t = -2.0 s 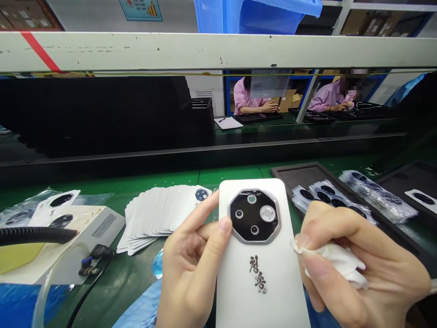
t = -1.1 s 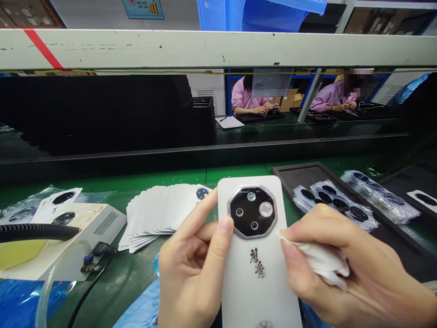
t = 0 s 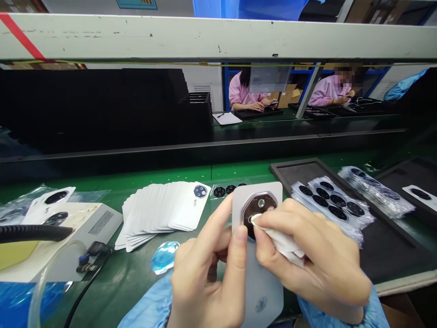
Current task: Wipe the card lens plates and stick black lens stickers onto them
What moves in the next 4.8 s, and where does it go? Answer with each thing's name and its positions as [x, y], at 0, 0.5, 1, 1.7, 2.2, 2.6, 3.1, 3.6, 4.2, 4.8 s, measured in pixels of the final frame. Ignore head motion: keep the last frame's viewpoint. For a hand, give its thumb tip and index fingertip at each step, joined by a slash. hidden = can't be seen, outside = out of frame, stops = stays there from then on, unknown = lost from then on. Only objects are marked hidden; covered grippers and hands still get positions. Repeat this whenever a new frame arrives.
white phone back plate with calligraphy: [259, 258] [241, 239] [238, 252] stops
white wiping cloth: [283, 241] [289, 199] [255, 216] [243, 238] [240, 239] [254, 220] [240, 234] [235, 232] [261, 197] [259, 199]
left hand: [242, 232]/[235, 196] [231, 214]/[226, 195] [227, 235]/[227, 215] [232, 243]/[227, 217] [231, 245]/[228, 218] [232, 248]/[228, 219] [232, 247]/[227, 218] [232, 246]/[228, 219] [223, 221]/[223, 212] [233, 190]/[226, 187]
right hand: [262, 226]/[260, 227] [272, 192]/[274, 194] [249, 215]/[249, 216] [240, 237]/[237, 236] [240, 236]/[238, 237] [246, 218]/[246, 220] [235, 230]/[234, 233] [234, 228]/[233, 232] [258, 193]/[258, 194] [254, 199]/[256, 192]

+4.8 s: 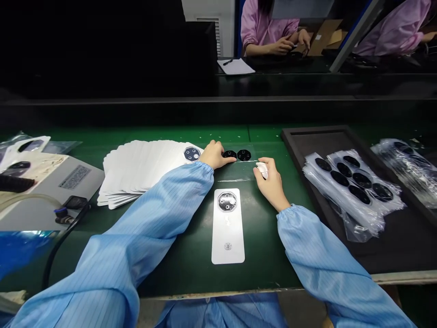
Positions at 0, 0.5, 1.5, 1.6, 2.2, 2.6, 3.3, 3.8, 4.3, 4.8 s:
white wiping cloth: [262, 169] [262, 170] [262, 170] [262, 170] [247, 192] [245, 196] stops
black octagonal lens sticker: [229, 156] [233, 155] [204, 164] [205, 168] [227, 198] stops
left hand: [233, 156]/[224, 152] [236, 152]/[231, 148] [193, 155]/[208, 153] [196, 160]/[208, 157] [228, 209]/[230, 183] [226, 209]/[229, 185] [226, 210]/[231, 186] [226, 210]/[229, 182] stops
right hand: [255, 169]/[259, 161] [255, 170]/[257, 163] [255, 170]/[257, 163] [255, 170]/[257, 163] [237, 214]/[241, 183] [236, 213]/[238, 192] stops

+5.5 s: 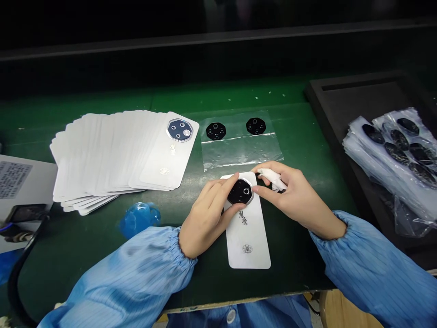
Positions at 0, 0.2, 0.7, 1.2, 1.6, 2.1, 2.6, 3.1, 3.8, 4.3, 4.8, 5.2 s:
white phone back plate with calligraphy: [245, 220] [246, 221] [246, 226] [246, 225] [242, 226] [247, 223] [245, 226] [245, 224] [245, 224] [244, 223] [247, 227] [247, 230]
white wiping cloth: [272, 179] [271, 179] [274, 194] [275, 196] [274, 199] [277, 193] [272, 192] stops
black octagonal lens sticker: [240, 192] [239, 192] [239, 199] [239, 199] [236, 197] [239, 196] [239, 197] [238, 197] [238, 197] [238, 197] [239, 198] [237, 202]
left hand: [241, 206]/[239, 174] [241, 205]/[236, 173] [242, 214]/[236, 185] [240, 213]/[236, 184] [239, 211]/[235, 180] [238, 214]/[229, 177] [238, 214]/[231, 178] [240, 213]/[230, 177] [239, 214]/[232, 180] [239, 213]/[236, 182] [241, 215]/[235, 182] [242, 218]/[233, 185]
right hand: [253, 188]/[253, 176] [253, 185]/[253, 176] [260, 191]/[256, 191] [262, 194]/[259, 195] [259, 193]/[257, 197] [261, 188]/[258, 191] [259, 188]/[257, 192] [259, 190]/[257, 193] [259, 191]/[258, 196] [259, 191]/[260, 196] [261, 190]/[259, 195] [262, 192]/[263, 198]

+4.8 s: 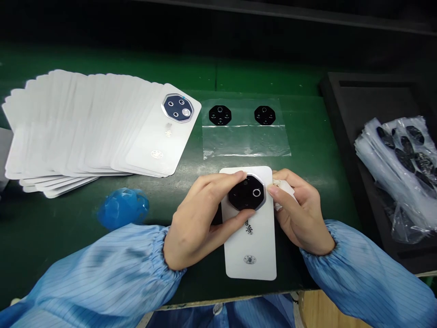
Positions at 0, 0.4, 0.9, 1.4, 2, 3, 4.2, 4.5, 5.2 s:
white phone back plate with calligraphy: [249, 224] [248, 228] [251, 242] [255, 251] hidden hidden hidden hidden hidden
white wiping cloth: [284, 190] [285, 190] [288, 196] [296, 195] hidden hidden hidden hidden hidden
black octagonal lens sticker: [247, 193] [246, 197] [248, 207] [250, 210] hidden hidden hidden hidden hidden
left hand: [245, 211]/[246, 174] [247, 215]/[247, 178] [248, 226]/[248, 174] [252, 227]/[253, 165] unknown
right hand: [271, 186]/[267, 191] [273, 188]/[273, 195] [276, 193]/[275, 202] [283, 192]/[282, 201] unknown

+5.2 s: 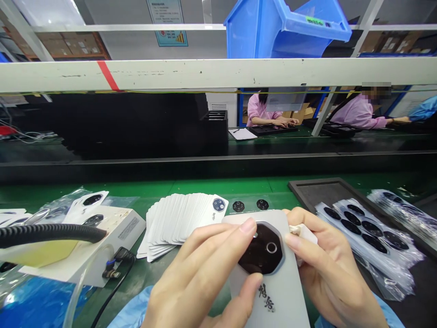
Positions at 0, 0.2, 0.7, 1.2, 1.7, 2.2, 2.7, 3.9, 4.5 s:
white phone back plate with calligraphy: [266, 294] [263, 291] [262, 288] [265, 283] [263, 282] [254, 265] [263, 257] [257, 280] [261, 268]
white wiping cloth: [305, 235] [304, 234] [303, 234] [308, 234] [304, 233] [290, 218] [299, 226] [301, 235] [299, 235]
black octagonal lens sticker: [260, 249] [258, 247] [258, 244] [262, 240] [259, 239] [250, 223] [258, 220] [260, 239] [259, 221]
left hand: [240, 265]/[250, 221] [240, 263]/[250, 220] [240, 260]/[249, 216] [241, 258]/[250, 213] [240, 256]/[253, 216] [249, 231]/[245, 196] unknown
right hand: [290, 229]/[295, 250] [288, 230]/[292, 247] [286, 228]/[287, 245] [291, 227]/[285, 241] [286, 228]/[281, 235] [275, 215]/[269, 212] [273, 226]/[283, 230] [274, 228]/[281, 245] [269, 231]/[268, 242]

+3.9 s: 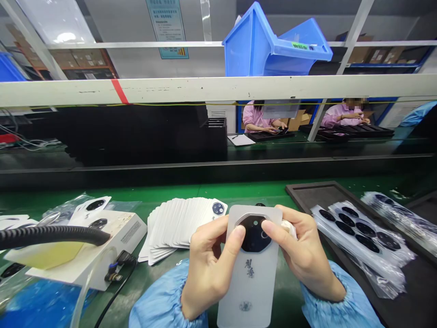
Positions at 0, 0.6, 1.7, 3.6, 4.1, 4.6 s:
white phone back plate with calligraphy: [250, 268] [254, 258] [244, 263] outside hidden hidden
white wiping cloth: [289, 229] [287, 228] [276, 238] hidden hidden hidden
black octagonal lens sticker: [253, 233] [252, 218] [240, 223] outside hidden hidden
white phone back plate with blue-filmed lens: [208, 218] [208, 218] [208, 218] [208, 218] [224, 222] [210, 223]
left hand: [245, 225]/[255, 236] [244, 221]/[244, 236] [230, 212]/[225, 245] unknown
right hand: [265, 223]/[273, 239] [260, 225]/[261, 236] [252, 236]/[254, 253] outside unknown

